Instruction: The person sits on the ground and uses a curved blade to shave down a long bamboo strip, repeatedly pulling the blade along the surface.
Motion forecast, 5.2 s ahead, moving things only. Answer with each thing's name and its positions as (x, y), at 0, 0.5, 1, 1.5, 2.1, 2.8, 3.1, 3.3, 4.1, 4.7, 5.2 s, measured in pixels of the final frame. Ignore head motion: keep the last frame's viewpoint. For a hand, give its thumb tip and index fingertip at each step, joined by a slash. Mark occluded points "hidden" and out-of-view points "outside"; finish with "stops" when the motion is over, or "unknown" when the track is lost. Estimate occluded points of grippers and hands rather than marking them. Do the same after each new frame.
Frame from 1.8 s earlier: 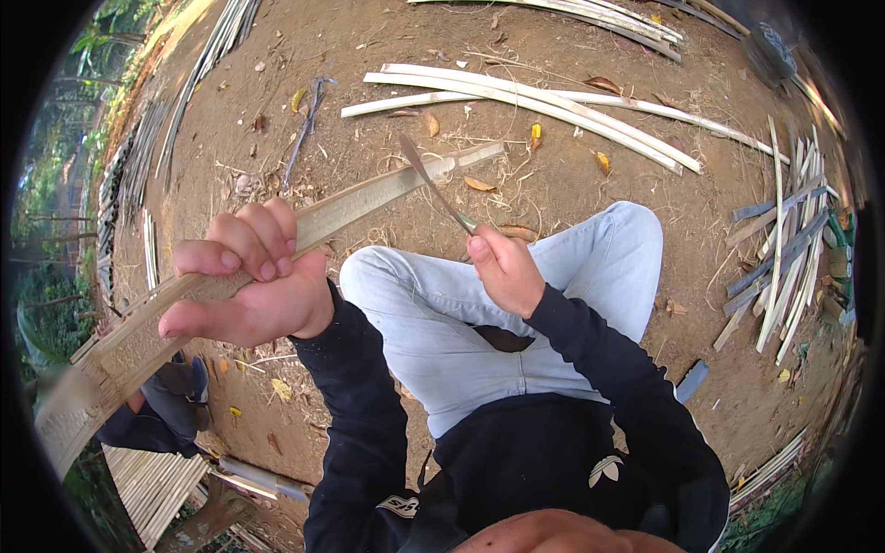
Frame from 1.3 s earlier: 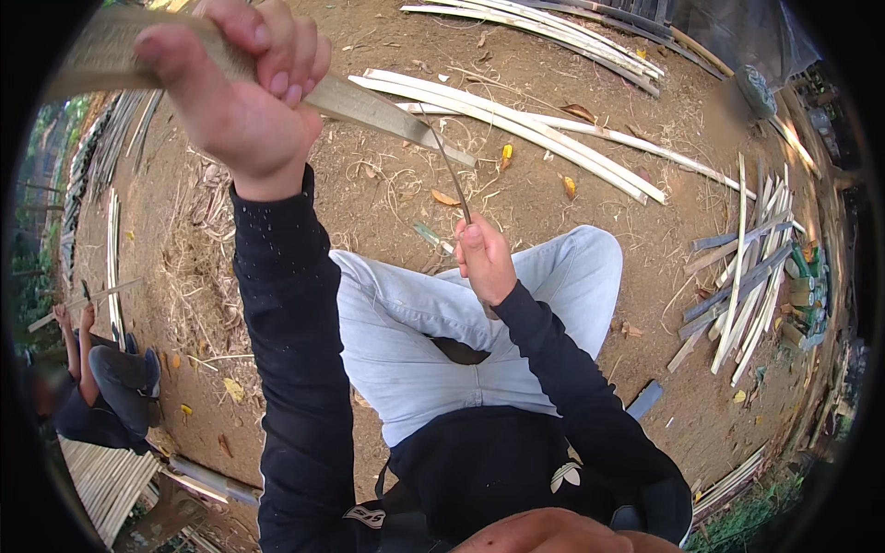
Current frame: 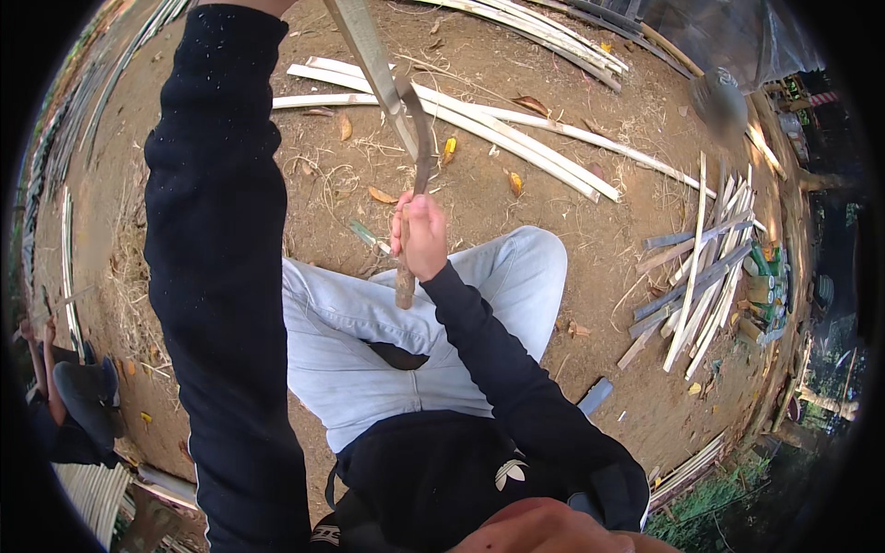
long split bamboo strip: (362, 39) (173, 17) hidden hidden (285, 194) (436, 304) (443, 301) (440, 300) (438, 296) (368, 280) (182, 335)
curved sickle with wooden handle: (422, 173) (449, 182) (476, 186) (530, 203) (604, 245) (532, 248) (539, 252) (535, 249) (514, 261) (525, 273) (352, 373)
right hand: (425, 194)/(403, 208) (454, 187)/(435, 196) (483, 192)/(462, 200) (535, 213)/(508, 213) (611, 253)/(579, 245) (507, 246)/(520, 249) (506, 254)/(522, 253) (505, 252)/(517, 253) (493, 264)/(500, 263) (534, 281)/(502, 284) (426, 390)/(407, 353)

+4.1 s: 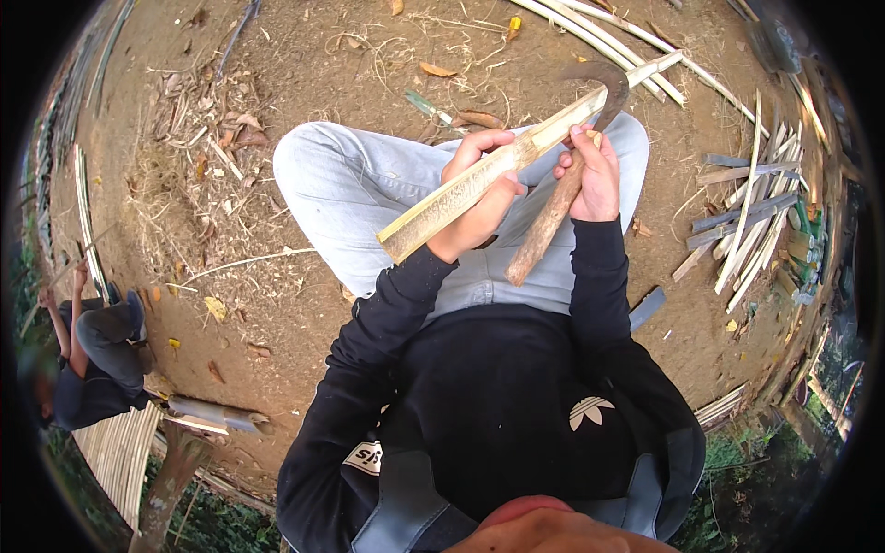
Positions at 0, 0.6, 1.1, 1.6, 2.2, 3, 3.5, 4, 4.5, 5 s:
long split bamboo strip: (528, 147) (468, 97) outside (375, 119) (376, 119) (375, 86) (368, 94) (346, 96) (343, 126) (344, 128)
curved sickle with wooden handle: (599, 127) (621, 133) (466, 190) (490, 234) (501, 210) (552, 142) (518, 150) (495, 181) (492, 211) (489, 199)
left hand: (515, 173)/(504, 136) (358, 146)/(381, 96) unknown
right hand: (578, 128)/(583, 129) (630, 143)/(595, 143) (593, 196)/(529, 176) (606, 259)/(557, 243) (586, 285)/(547, 264) (592, 226)/(562, 225) (582, 219)/(542, 227) (572, 254)/(542, 242) (579, 269)/(544, 255) (569, 263)/(543, 245)

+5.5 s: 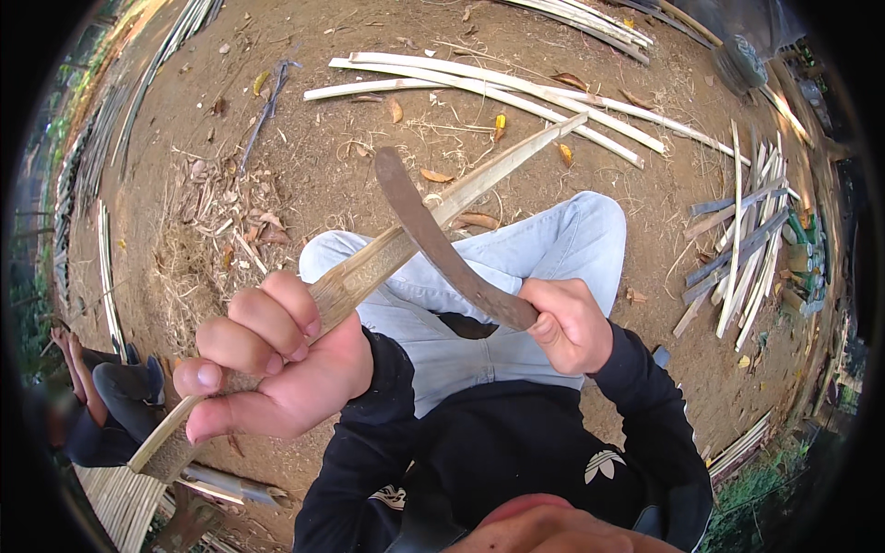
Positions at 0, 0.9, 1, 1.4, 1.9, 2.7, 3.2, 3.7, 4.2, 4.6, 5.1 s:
long split bamboo strip: (371, 267) (376, 282) (385, 273) (385, 265) (388, 270) (377, 270) (368, 263) outside outside outside outside
curved sickle with wooden handle: (480, 292) (461, 346) (509, 251) (508, 263) (497, 245) (500, 244) (508, 224) (567, 161) (553, 198) (554, 194) (511, 173)
left hand: (197, 447)/(213, 393) (211, 451)/(230, 397) (212, 449)/(233, 397) (208, 442)/(229, 390) (219, 452)/(243, 403) (212, 431)/(232, 381) (196, 422)/(215, 372) unknown
right hand: (533, 334)/(531, 322) (533, 327)/(544, 317) (538, 294)/(550, 292) (553, 270)/(559, 279) (535, 279)/(531, 290) (525, 267)/(537, 274) (542, 250)/(546, 261) (581, 172)/(530, 196) (570, 225)/(517, 236) (562, 215)/(503, 246) (543, 200)/(458, 232)

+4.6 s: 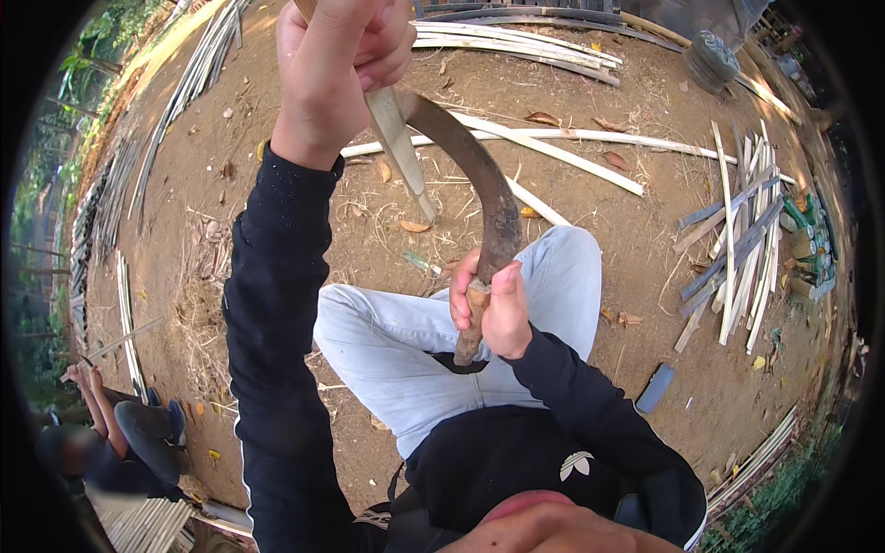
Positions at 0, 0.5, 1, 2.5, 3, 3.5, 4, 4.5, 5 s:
long split bamboo strip: (378, 90) (351, 101) (309, 129) (257, 173) (241, 144) (254, 145) (271, 138) (261, 139) (255, 132)
curved sickle with wooden handle: (498, 242) (455, 230) hidden (384, 252) (409, 238) (420, 230) (420, 230) (386, 245) (459, 227)
left hand: outside/(350, 39) (173, 26)/(290, 25) (115, 98)/(227, 70) (91, 182)/(177, 138) (111, 147)/(207, 99) (113, 92)/(216, 70) (130, 51)/(220, 42) (120, 109)/(197, 87) (104, 127)/(183, 93)
right hand: (501, 259)/(462, 290) (476, 250)/(419, 283) unknown

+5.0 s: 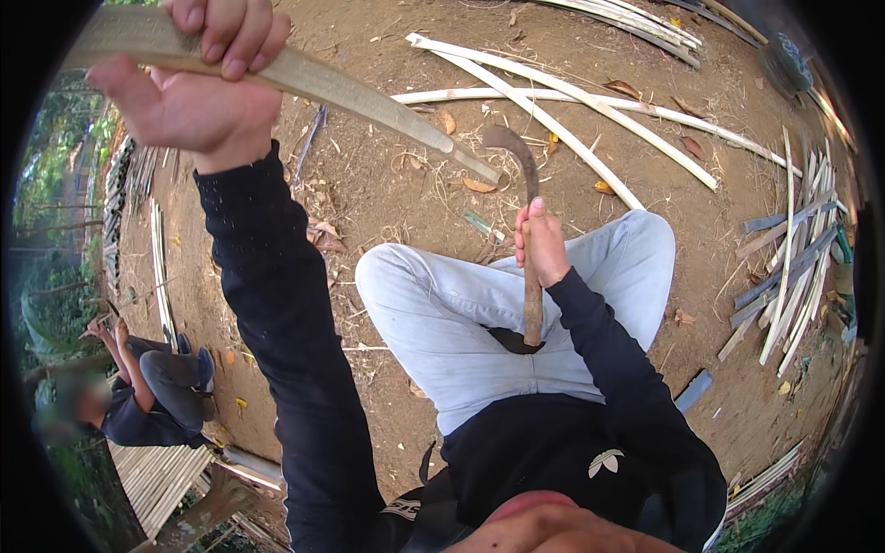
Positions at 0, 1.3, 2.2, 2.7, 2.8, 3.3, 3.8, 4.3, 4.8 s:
long split bamboo strip: (297, 73) (307, 172) (322, 183) (319, 190) (317, 194) (235, 157) (251, 239) (282, 275) (217, 117)
curved sickle with wooden handle: (532, 198) (471, 248) (471, 231) (483, 219) (463, 238) (454, 235) (402, 294) (434, 253) (540, 204)
left hand: (81, 97)/(190, 30) (100, 123)/(133, 165) (107, 158)/(124, 214) (111, 168)/(124, 223) (114, 169)/(127, 223) (82, 209)/(149, 136) (105, 361)/(152, 244) (131, 411)/(161, 315) (108, 111)/(150, 77)
right hand: (539, 199)/(521, 229) (487, 258)/(479, 283) (480, 241)/(477, 271) (485, 236)/(486, 266) (482, 243)/(484, 272) (463, 253)/(452, 278) (439, 318)/(439, 323) (445, 261)/(455, 282) (552, 206)/(530, 235)

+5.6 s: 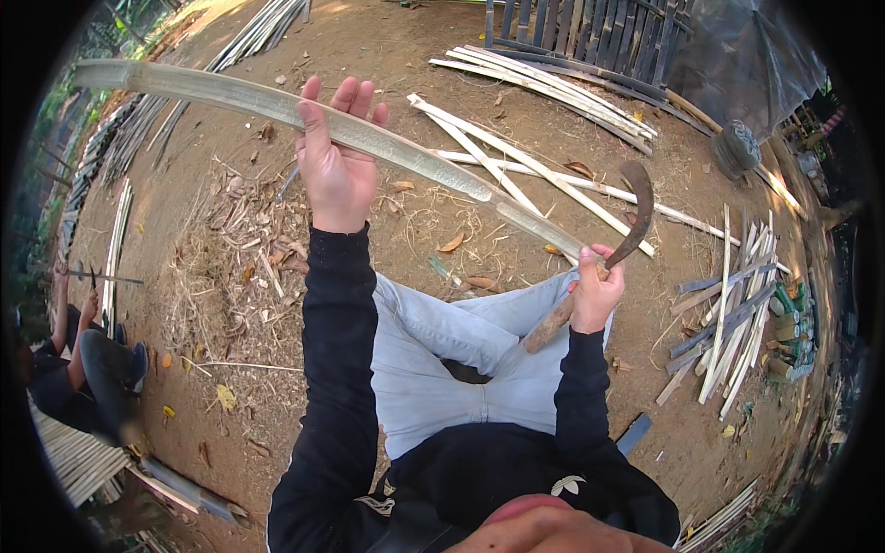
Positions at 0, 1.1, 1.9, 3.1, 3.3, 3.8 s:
long split bamboo strip: (353, 133) (431, 225) (377, 280) (409, 249) (418, 258) (440, 272)
curved sickle with wooden handle: (622, 250) (660, 261) (532, 240) (473, 291) (487, 278) (500, 286)
left hand: (302, 108)/(321, 83) (317, 219)/(340, 186) (322, 294)/(378, 246) (315, 276)/(407, 261) (311, 297)/(405, 275) (340, 344)/(419, 309)
right hand: (586, 250)/(594, 250) (637, 256)/(643, 265) (495, 256)/(510, 246) (502, 311)/(497, 318) (505, 305)/(500, 314) (534, 318)/(517, 326)

